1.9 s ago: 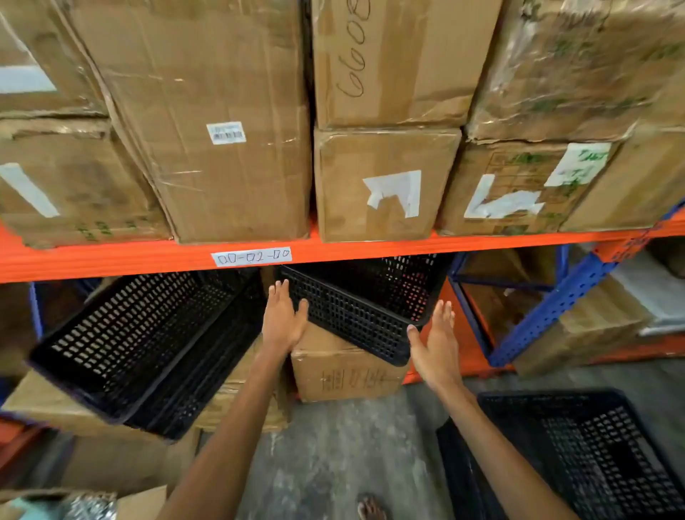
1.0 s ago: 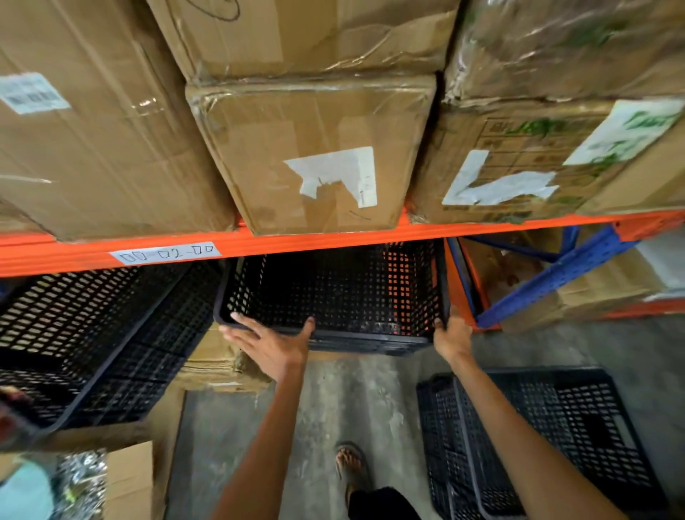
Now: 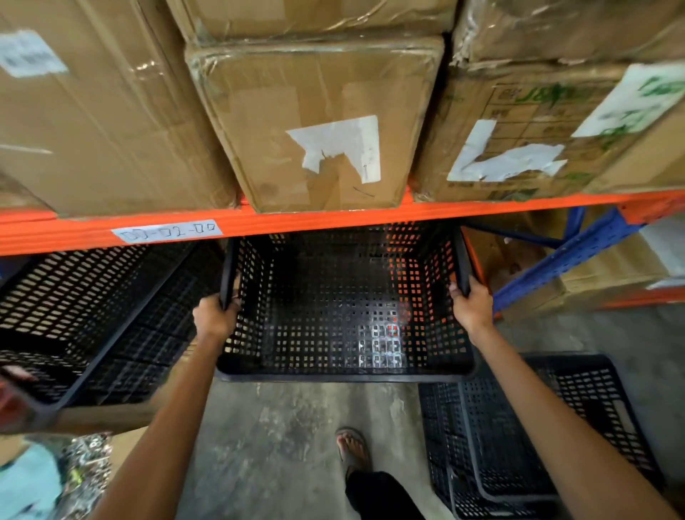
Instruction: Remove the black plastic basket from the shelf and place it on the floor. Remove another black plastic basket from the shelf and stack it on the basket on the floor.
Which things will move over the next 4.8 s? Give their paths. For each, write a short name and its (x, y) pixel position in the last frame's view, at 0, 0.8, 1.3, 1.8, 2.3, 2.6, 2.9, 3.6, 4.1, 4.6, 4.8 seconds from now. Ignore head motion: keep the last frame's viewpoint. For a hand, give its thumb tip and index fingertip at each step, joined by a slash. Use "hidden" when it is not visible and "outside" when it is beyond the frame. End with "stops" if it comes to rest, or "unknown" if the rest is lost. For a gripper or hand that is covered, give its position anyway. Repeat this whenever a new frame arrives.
black plastic basket: (345, 300) outside (327, 465) (332, 445) (334, 450) (327, 444) stops
black plastic basket: (96, 327) (96, 327) (96, 327) (96, 327) (96, 327) (96, 327) (96, 327) (96, 327) (66, 319) (82, 321) (93, 320)
left hand: (238, 301)/(228, 306) outside (253, 487)/(245, 492) (265, 466)/(260, 480) outside/(273, 507) outside outside outside (24, 382)/(2, 400) (25, 396)/(12, 397) outside
right hand: (453, 285)/(460, 279) outside/(440, 517) (396, 449)/(399, 444) (393, 437)/(399, 431) (391, 498)/(398, 467) outside outside (209, 431)/(216, 391) (142, 251)/(166, 243) (171, 271)/(192, 256) (171, 319)/(210, 288)

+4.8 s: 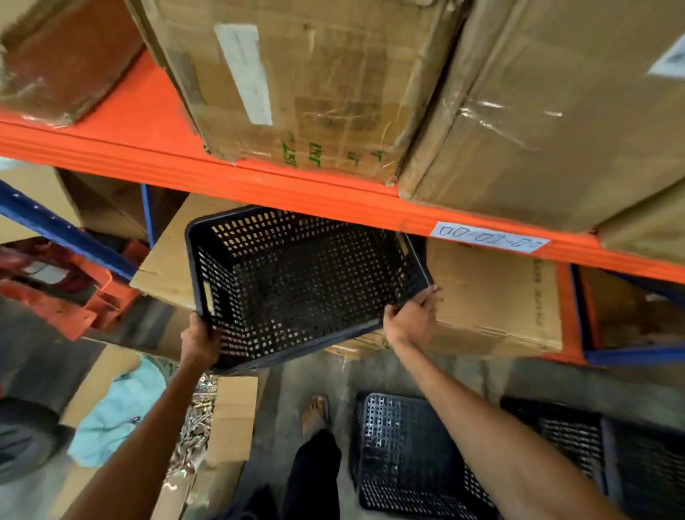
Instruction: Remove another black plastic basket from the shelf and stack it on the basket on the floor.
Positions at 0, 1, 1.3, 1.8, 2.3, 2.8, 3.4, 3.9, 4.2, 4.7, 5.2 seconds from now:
black plastic basket: (305, 284) (315, 337) (384, 456) outside (464, 507) (457, 484) (456, 478) (453, 477) (453, 472) (455, 477) (455, 482)
left hand: (212, 334)/(201, 328) (196, 345)/(185, 361) (256, 478)/(244, 491) outside (383, 501)/(376, 502) (378, 468)/(372, 470) (383, 465)/(375, 457) (379, 465)/(370, 458) (380, 464)/(368, 451) (381, 473)/(369, 458) (377, 492)/(371, 470)
right hand: (389, 308)/(436, 288) (435, 329)/(434, 325) (525, 458)/(520, 444) outside outside/(559, 515) (550, 504)/(552, 500) (549, 499)/(555, 498) (550, 511)/(558, 510) (550, 508)/(559, 503) stops

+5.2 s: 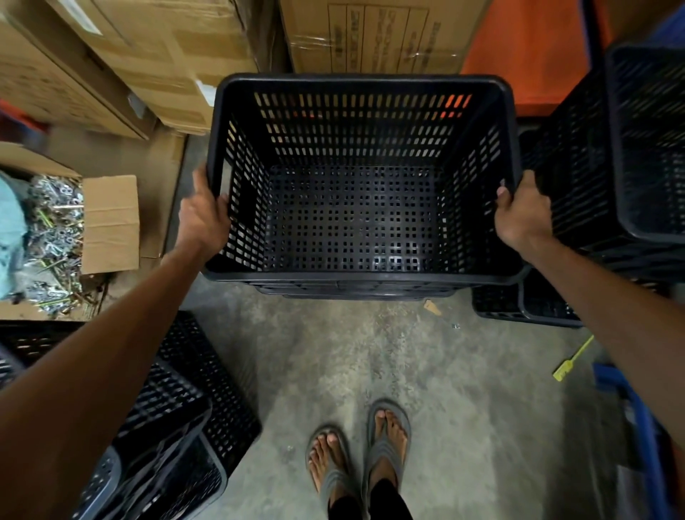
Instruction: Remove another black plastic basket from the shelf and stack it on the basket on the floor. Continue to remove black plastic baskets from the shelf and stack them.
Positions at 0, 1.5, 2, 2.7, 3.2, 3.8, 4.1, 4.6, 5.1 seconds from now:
black plastic basket: (362, 182) (345, 228) (347, 230) (345, 225) (346, 221) (347, 224) (342, 220) stops
black plastic basket: (621, 155) (621, 155) (621, 155) (621, 155) (621, 155) (621, 155) (621, 155) (621, 155) outside
left hand: (222, 191)/(208, 162) (206, 222)/(192, 199) (214, 221)/(191, 159) (215, 212)/(207, 159) (225, 214)/(208, 158) (228, 223)/(207, 161) (286, 250)/(259, 195) outside outside/(643, 131)
right hand: (506, 186)/(522, 176) (497, 243)/(512, 240) (485, 251)/(507, 199) (482, 249)/(496, 204) (477, 237)/(498, 197) (461, 248)/(495, 202) (511, 300)/(542, 241) outside outside

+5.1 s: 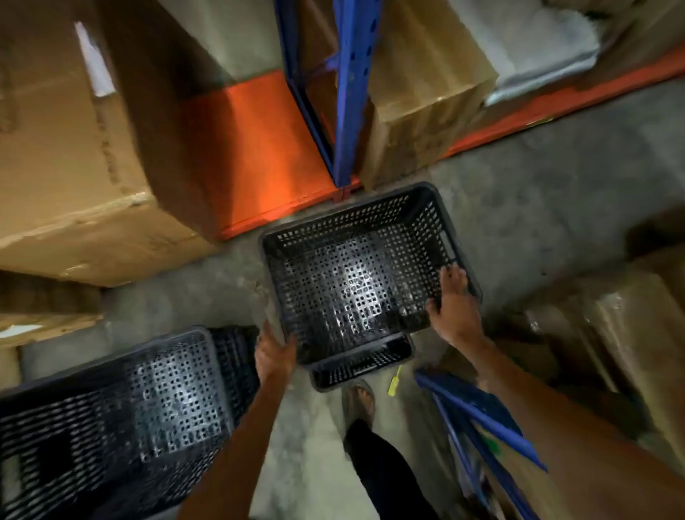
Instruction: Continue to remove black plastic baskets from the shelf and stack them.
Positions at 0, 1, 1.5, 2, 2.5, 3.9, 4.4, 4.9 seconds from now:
black plastic basket: (364, 273) (379, 272) (308, 237) (157, 336) (163, 356) (167, 386) (161, 368) (152, 353)
left hand: (291, 338)/(268, 325) (276, 276)/(270, 279) (56, 335)/(55, 310) outside outside outside outside outside
right hand: (432, 297)/(451, 267) (507, 233)/(514, 234) (482, 228)/(488, 232) (213, 391)/(236, 383) (161, 466)/(184, 454) (157, 460)/(188, 437) (170, 497)/(208, 463) outside/(224, 479)

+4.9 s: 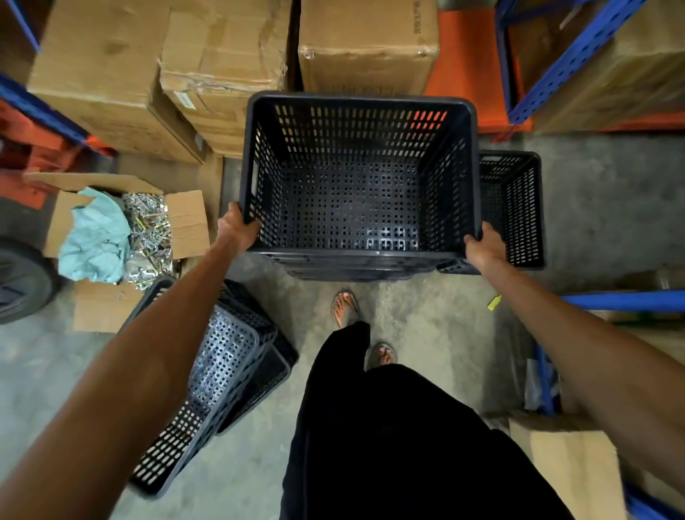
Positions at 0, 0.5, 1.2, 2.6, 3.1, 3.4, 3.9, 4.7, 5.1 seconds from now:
black plastic basket: (361, 180) (357, 196) (357, 194) (361, 172) (361, 156) (358, 161) (360, 160) (377, 282) (377, 282)
left hand: (259, 221)/(241, 212) (246, 234)/(243, 223) (244, 236)/(236, 221) (250, 232)/(236, 211) (247, 195)/(235, 149) (246, 196)/(246, 149) (252, 195)/(249, 148) (556, 148)/(560, 128) (499, 162)/(501, 141)
right hand: (468, 236)/(483, 224) (470, 238)/(483, 224) (469, 243)/(480, 231) (464, 230)/(484, 214) (457, 197)/(471, 158) (455, 193)/(469, 161) (449, 193)/(460, 164) (593, 224)/(605, 219) (521, 257)/(530, 276)

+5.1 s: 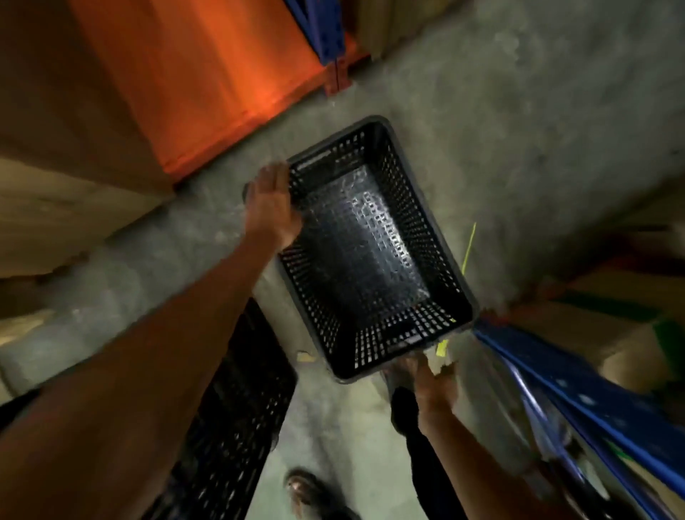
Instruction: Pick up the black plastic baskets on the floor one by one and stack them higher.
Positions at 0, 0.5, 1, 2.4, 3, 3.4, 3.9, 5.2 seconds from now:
black plastic basket: (362, 247) (358, 253) (340, 207) hidden hidden hidden hidden hidden
left hand: (294, 210)/(279, 165) (310, 171)/(306, 162) (133, 124)/(114, 146) unknown
right hand: (421, 352)/(453, 362) (406, 337)/(409, 340) (591, 237)/(593, 256) unknown

